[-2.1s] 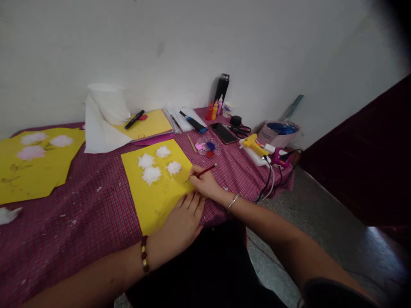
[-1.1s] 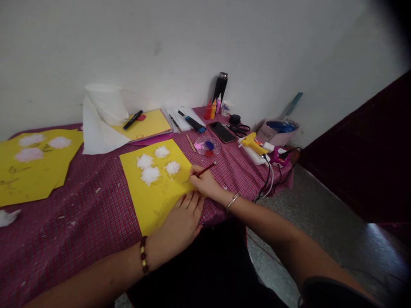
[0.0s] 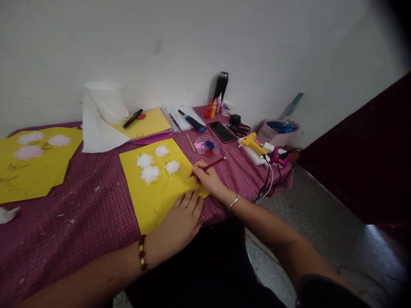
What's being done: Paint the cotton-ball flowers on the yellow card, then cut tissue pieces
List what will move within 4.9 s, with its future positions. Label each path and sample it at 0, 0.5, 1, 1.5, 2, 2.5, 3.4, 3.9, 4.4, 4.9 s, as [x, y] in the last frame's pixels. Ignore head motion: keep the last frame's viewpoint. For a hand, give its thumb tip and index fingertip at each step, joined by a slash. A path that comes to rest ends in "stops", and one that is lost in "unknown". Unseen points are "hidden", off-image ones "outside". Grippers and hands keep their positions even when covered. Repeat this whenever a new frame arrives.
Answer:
red pencil: [208, 167] [207, 175] [205, 177] [205, 176] [205, 177] [205, 177] [206, 176] [205, 177] [214, 185] [212, 186]
left hand: [201, 221]/[203, 198] [195, 219]/[203, 203] [195, 219]/[204, 203] [194, 219]/[203, 202] [194, 219]/[204, 202] [194, 218]/[204, 202] [194, 219]/[204, 202] [194, 218]/[204, 202] [202, 230]/[209, 211] [202, 229]/[210, 211]
right hand: [193, 171]/[193, 176] [195, 183]/[193, 184] [193, 184]/[192, 185] [193, 185]/[192, 186] [194, 183]/[193, 185] [194, 183]/[193, 185] [195, 183]/[194, 185] [194, 182]/[193, 184] [202, 191]/[198, 190] [200, 190]/[198, 192]

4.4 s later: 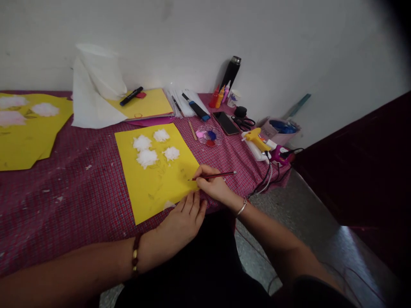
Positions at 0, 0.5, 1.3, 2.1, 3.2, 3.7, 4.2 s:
yellow card with four white flowers: [157, 169] [157, 169] [157, 169] [157, 169] [157, 169] [166, 165] [139, 144]
red pencil: [213, 176] [211, 177] [211, 177] [211, 177] [209, 177] [211, 179] [214, 146]
left hand: [196, 218]/[205, 201] [196, 218]/[205, 201] [196, 217]/[205, 200] [195, 216]/[205, 200] [119, 172]/[112, 158] [140, 154]/[140, 153] [95, 136]/[114, 137]
right hand: [200, 180]/[196, 179] [197, 180]/[196, 181] [197, 182]/[195, 183] [198, 181]/[196, 182] [198, 172]/[192, 170] [195, 174]/[190, 172] [192, 145]/[189, 144]

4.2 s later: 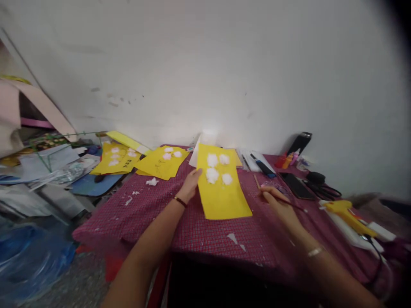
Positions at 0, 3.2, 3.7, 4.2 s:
yellow card with four white flowers: [220, 182] [223, 209] [222, 208] hidden
wooden craft stick: [257, 182] hidden [269, 167] [308, 179]
left hand: [203, 172]/[208, 174] [208, 186]/[208, 186] [207, 187]/[206, 191] unknown
right hand: [262, 194]/[258, 192] [251, 179]/[250, 178] [263, 168]/[259, 166] [310, 171]/[300, 172]

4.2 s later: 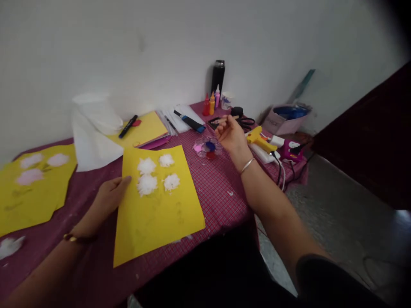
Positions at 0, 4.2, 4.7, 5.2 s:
yellow card with four white flowers: hidden [169, 180] [166, 188] [175, 183]
wooden craft stick: [227, 121] [225, 134] [226, 135] [224, 139]
right hand: [226, 109]/[218, 115] [224, 126]/[222, 135] [225, 126]/[224, 134] [221, 134]/[221, 139]

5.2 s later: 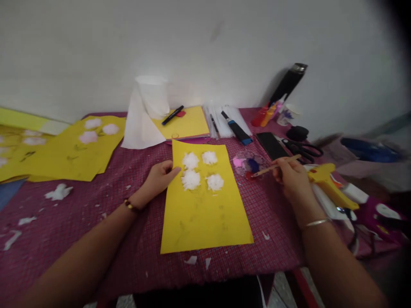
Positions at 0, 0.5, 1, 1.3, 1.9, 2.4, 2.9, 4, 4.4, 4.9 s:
wooden craft stick: [277, 166] [284, 163] [234, 151] [232, 153] [232, 150] [231, 152] [233, 151] [256, 151] [272, 158] [268, 163]
left hand: [181, 169]/[174, 175] [178, 167]/[172, 176] [178, 167]/[171, 177] [180, 167]/[172, 177] [179, 168]/[171, 177] [179, 168]/[172, 178] [180, 168]/[171, 178] [180, 168]/[173, 177] [173, 163]/[169, 150] [181, 169]/[179, 168]
right hand: [276, 158]/[273, 164] [283, 157]/[280, 161] [238, 146]/[236, 150] [233, 148]/[230, 152] [235, 148]/[233, 149] [235, 148]/[233, 150] [238, 148]/[236, 149] [255, 146]/[253, 153] [276, 145]/[270, 155] [271, 152]/[267, 161]

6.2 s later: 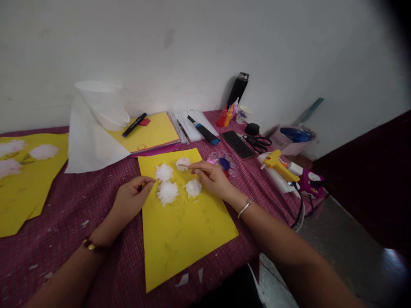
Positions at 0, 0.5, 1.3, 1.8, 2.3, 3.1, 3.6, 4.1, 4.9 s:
yellow card with four white flowers: [184, 210] [184, 210] [184, 210] [184, 210] [184, 210] [184, 210] [182, 219] [185, 217] [184, 215]
wooden craft stick: [196, 168] [206, 158] [238, 157] [221, 154] [212, 156] [205, 158] [239, 156] [225, 152] [217, 155]
left hand: [154, 183]/[155, 184] [154, 184]/[155, 184] [154, 185]/[152, 183] [155, 187]/[155, 183] [156, 186]/[155, 183] [156, 186]/[156, 184] [154, 190]/[156, 187] [155, 192]/[159, 186] [152, 190]/[158, 185]
right hand: [196, 170]/[188, 169] [208, 155]/[203, 158] [237, 148]/[236, 155] [226, 147]/[222, 153] [213, 152]/[209, 155] [208, 153]/[204, 156] [237, 147]/[236, 154] [231, 145]/[225, 151] [219, 151]/[214, 154]

